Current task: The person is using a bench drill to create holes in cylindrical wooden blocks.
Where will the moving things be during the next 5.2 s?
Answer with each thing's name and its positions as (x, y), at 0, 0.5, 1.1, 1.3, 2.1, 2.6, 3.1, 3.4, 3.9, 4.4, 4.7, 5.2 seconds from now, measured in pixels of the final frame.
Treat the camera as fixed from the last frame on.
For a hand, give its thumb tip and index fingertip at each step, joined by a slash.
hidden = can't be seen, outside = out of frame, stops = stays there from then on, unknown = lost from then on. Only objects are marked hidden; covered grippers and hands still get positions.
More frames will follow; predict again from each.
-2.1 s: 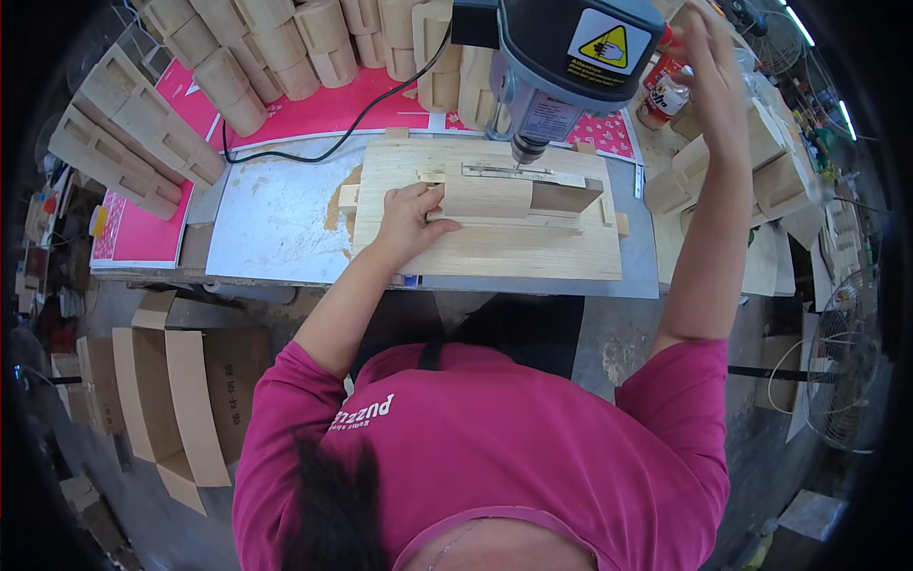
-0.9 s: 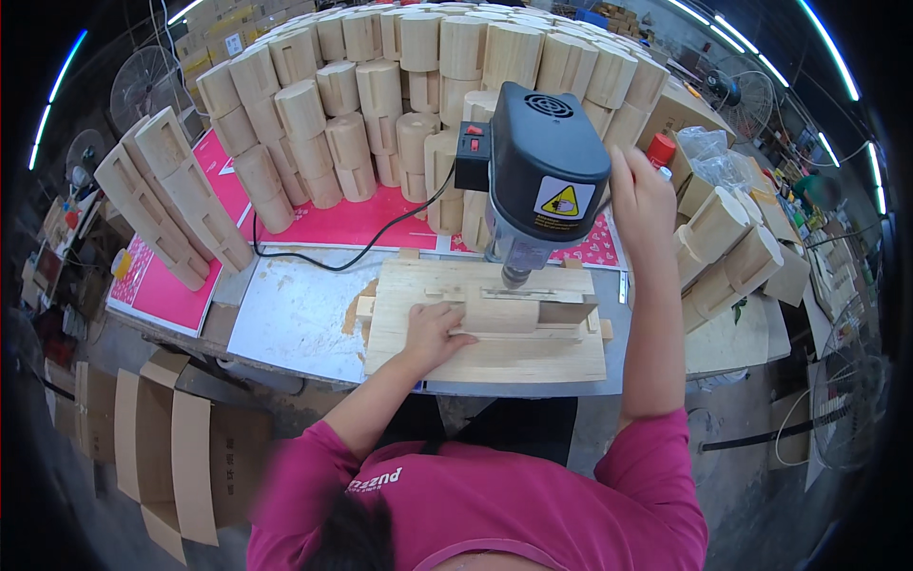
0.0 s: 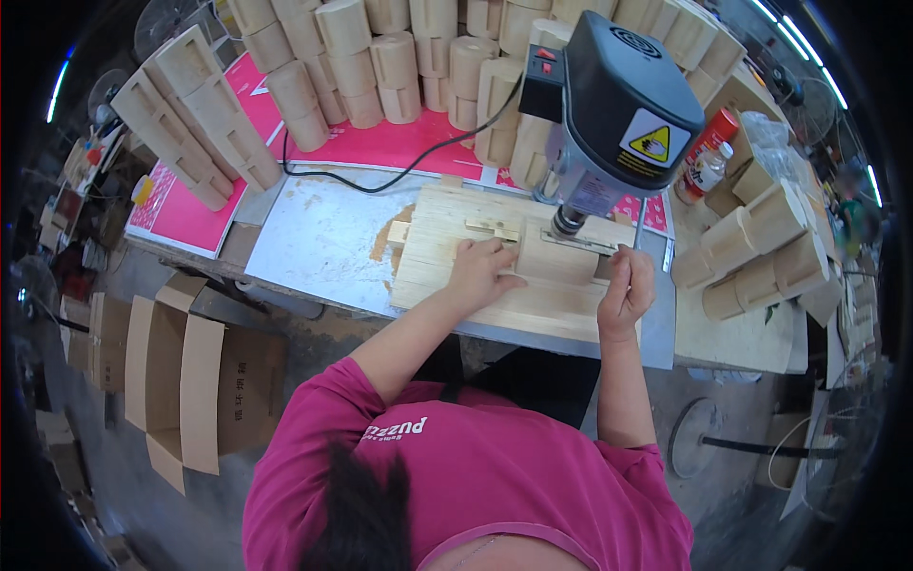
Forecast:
grooved cylindrical wooden block: (558, 254) (553, 253) (541, 265) (463, 290) (454, 290) (510, 294) (536, 272) (538, 246) (525, 243) (524, 246) (526, 246) (543, 249)
wooden drilling jig with metal guide strip: (593, 271) (601, 269) (588, 288) (557, 333) (566, 322) (569, 317) (580, 294) (583, 261) (577, 261) (579, 261) (580, 262) (593, 264)
drill press feed lever with red knob: (639, 228) (681, 153) (694, 117) (694, 117) (694, 117) (694, 117) hidden hidden hidden (681, 164) (639, 220) (692, 135)
left hand: (519, 286)/(519, 254) (517, 285)/(512, 251) (513, 291)/(513, 262) (432, 307)/(424, 289) (430, 256)/(431, 271) (482, 269)/(479, 280) (495, 309)/(496, 249) (499, 281)/(497, 236) (484, 279)/(486, 245) (484, 279)/(485, 247) (485, 278)/(488, 246) (499, 280)/(501, 248)
right hand: (623, 260)/(619, 246) (692, 116)/(691, 132) (610, 290)/(615, 272) (595, 316)/(594, 308) (607, 324)/(608, 309) (595, 320)/(599, 302) (600, 303)/(616, 284) (604, 263)/(620, 245) (672, 203)/(684, 184) (690, 179)/(692, 207) (628, 255)/(623, 246) (696, 106)/(692, 107)

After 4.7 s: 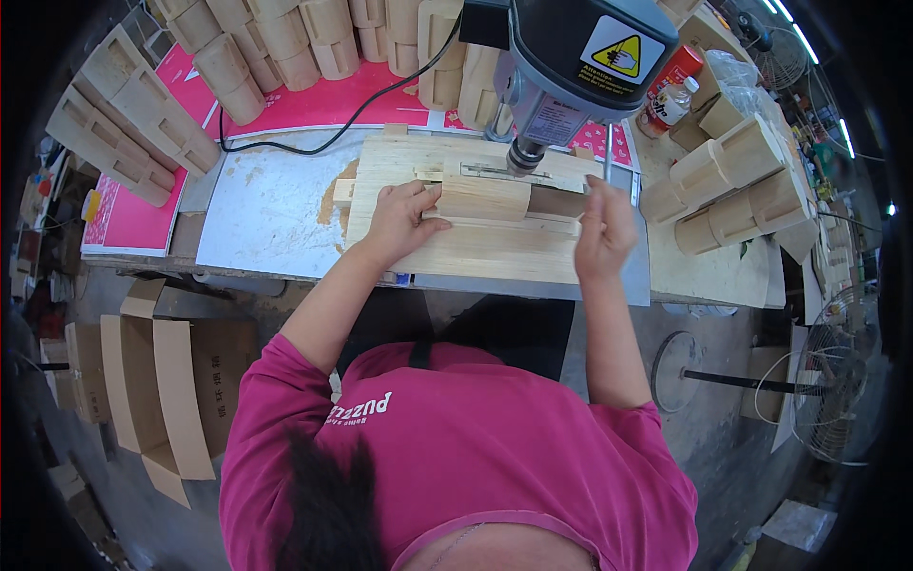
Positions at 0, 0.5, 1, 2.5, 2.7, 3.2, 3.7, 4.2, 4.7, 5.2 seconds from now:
grooved cylindrical wooden block: (485, 190) (503, 191) (512, 191) (371, 242) (348, 234) (408, 254) (486, 239) (499, 194) (483, 192) (478, 192)
wooden drilling jig with metal guide strip: (545, 203) (559, 204) (568, 204) (528, 295) (516, 301) (526, 270) (543, 249) (550, 205) (545, 204) (541, 203)
drill press feed lever with red knob: (608, 154) (663, 64) (631, 130) hidden hidden hidden hidden hidden (674, 50) (618, 144)
left hand: (444, 229)/(443, 194) (459, 228)/(458, 194) (471, 229)/(472, 192) (348, 248)/(340, 237) (302, 208)/(311, 226) (379, 219)/(377, 241) (466, 271)/(455, 229) (460, 230)/(455, 187) (447, 231)/(443, 197) (444, 226)/(440, 204)
right hand: (598, 191)/(592, 182) (667, 34)/(661, 37) (661, 139)/(653, 148) (574, 265)/(568, 264) (553, 280)/(552, 279) (577, 265)/(576, 250) (565, 247)/(571, 235) (572, 202)/(584, 185) (707, 37)/(696, 19) (622, 177)/(620, 168)

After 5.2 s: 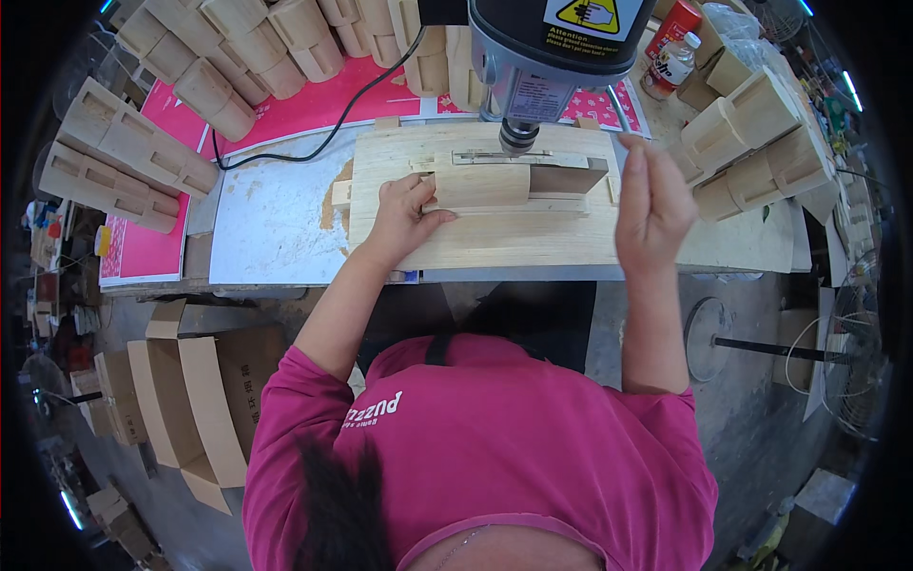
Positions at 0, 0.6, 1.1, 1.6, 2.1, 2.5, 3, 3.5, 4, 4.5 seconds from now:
grooved cylindrical wooden block: (482, 177) (511, 177) (519, 176) (517, 176) (518, 175) (419, 240) (298, 234) (199, 263) (186, 234) (188, 216)
wooden drilling jig with metal guide strip: (549, 181) (574, 183) (577, 183) (576, 182) (579, 182) (544, 263) (529, 288) stops
drill press feed lever with red knob: (619, 113) (660, 37) (624, 112) (620, 118) (656, 1) hidden hidden hidden hidden hidden
left hand: (450, 216)/(443, 194) (473, 216)/(466, 180) (484, 217)/(475, 178) (483, 217)/(475, 178) (489, 215)/(481, 181) (380, 267)/(374, 239) (249, 236)/(274, 237) (173, 256)/(182, 263) (161, 241)/(184, 233) (194, 209)/(180, 219)
right hand: (627, 149)/(624, 139) outside (647, 137)/(635, 139) (630, 155)/(621, 148) (645, 59)/(639, 43) (584, 244)/(584, 227) (563, 256)/(565, 255) stops

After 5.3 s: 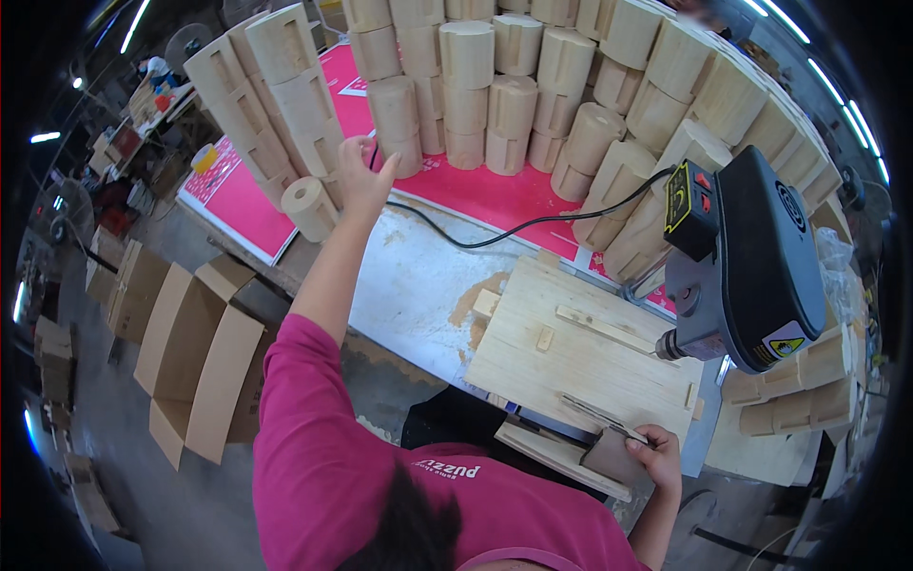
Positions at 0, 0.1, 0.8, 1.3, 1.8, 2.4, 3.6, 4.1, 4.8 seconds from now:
grooved cylindrical wooden block: (394, 107) (393, 107) (445, 214) (527, 373) (536, 370) (559, 387) (607, 345) stops
wooden drilling jig with metal guide strip: (591, 451) (588, 451) (590, 471) (631, 414) (630, 415) (629, 415) (648, 371) stops
drill press feed lever with red knob: hidden hidden hidden (794, 256) (794, 256) (794, 256) hidden (788, 298) (730, 356)
left hand: (398, 156)/(370, 143) (410, 129)/(370, 118) (414, 204)/(460, 203) (537, 377)/(550, 348) (553, 360)/(555, 343) (588, 356)/(582, 345) (563, 373)/(575, 339) stops
right hand: (627, 445)/(632, 438) (626, 446)/(631, 440) (629, 471)/(635, 456) (657, 424)/(664, 408) (654, 426)/(663, 409) (655, 423)/(663, 406) (678, 374)/(696, 349) (809, 284)/(800, 289) (733, 380)/(727, 381)

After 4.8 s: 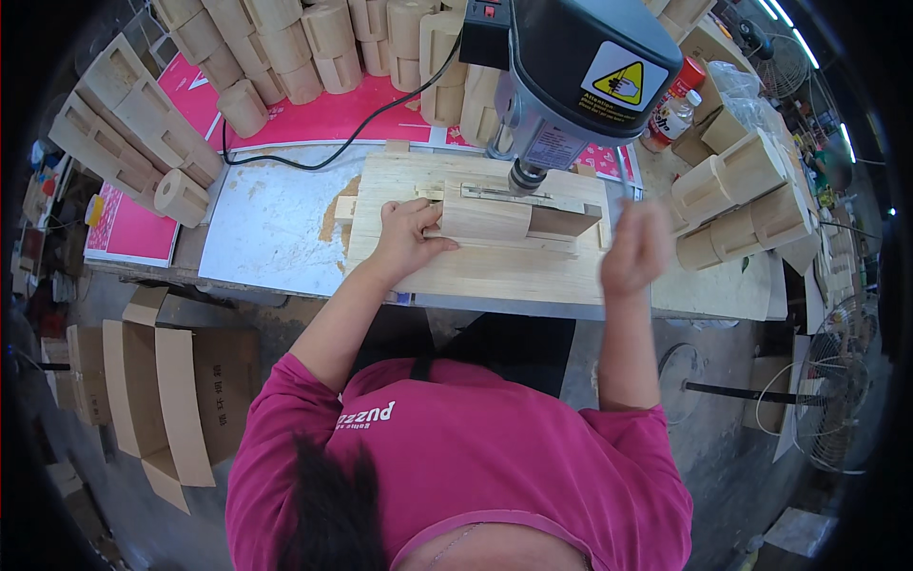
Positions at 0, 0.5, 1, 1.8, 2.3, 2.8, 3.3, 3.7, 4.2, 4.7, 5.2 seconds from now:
grooved cylindrical wooden block: (486, 208) (517, 209) (518, 210) (508, 217) (336, 274) (418, 279) (490, 249) (508, 238) (489, 208) stops
wooden drilling jig with metal guide strip: (546, 221) (571, 224) (569, 223) (562, 230) (512, 325) (523, 297) (546, 266) (558, 250) (542, 221) stops
drill press feed lever with red knob: (623, 174) (657, 116) (606, 173) (667, 60) hidden hidden hidden hidden hidden (673, 92) (608, 178)
left hand: (452, 250)/(450, 216) (481, 251)/(478, 218) (481, 251)/(479, 218) (474, 258)/(466, 233) (297, 251)/(309, 259) (377, 245)/(383, 267) (456, 218)/(462, 241) (462, 274)/(461, 239) (448, 248)/(449, 213) stops
right hand: (627, 190)/(622, 194) (676, 76)/(676, 92) (589, 210)/(585, 203) (580, 233)/(584, 212) (550, 304)/(551, 300) (569, 292)/(570, 275) (568, 264)/(571, 247) (580, 250)/(584, 231) (566, 216)/(575, 187) (679, 55)/(668, 69) (590, 212)/(586, 201)

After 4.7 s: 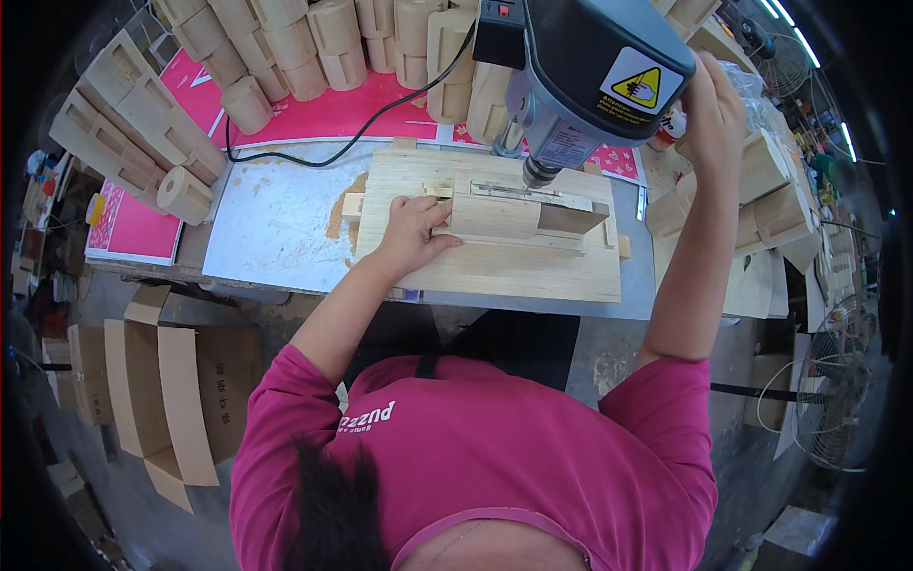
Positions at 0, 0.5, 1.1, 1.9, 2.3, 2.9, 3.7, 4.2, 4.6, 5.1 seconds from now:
grooved cylindrical wooden block: (496, 208) (496, 211) (533, 208) (527, 209) (528, 207) (334, 269) (440, 262) (494, 251) (497, 205) (499, 205)
wooden drilling jig with metal guide strip: (555, 221) (554, 221) (587, 225) (581, 223) (582, 223) (523, 313) (544, 287) (548, 269) (552, 218) (557, 219)
drill press feed lever with red knob: (682, 94) (618, 177) (689, 77) (650, 157) (683, 69) hidden hidden hidden hidden (688, 80)
left hand: (456, 245)/(455, 211) (456, 245)/(458, 207) (493, 245)/(494, 209) (486, 245)/(487, 211) (497, 244)/(492, 215) (295, 241)/(304, 255) (411, 232)/(408, 257) (459, 284)/(458, 241) (467, 243)/(462, 206) (461, 243)/(458, 209)
right hand: (691, 59)/(679, 72) (600, 210)/(596, 199) (688, 44)/(680, 51) (668, 162)/(659, 164) (671, 83)/(656, 72) (554, 292)/(555, 291) (583, 282)/(584, 264) (572, 267)/(576, 247) (569, 219)/(577, 196) (701, 63)/(695, 54)

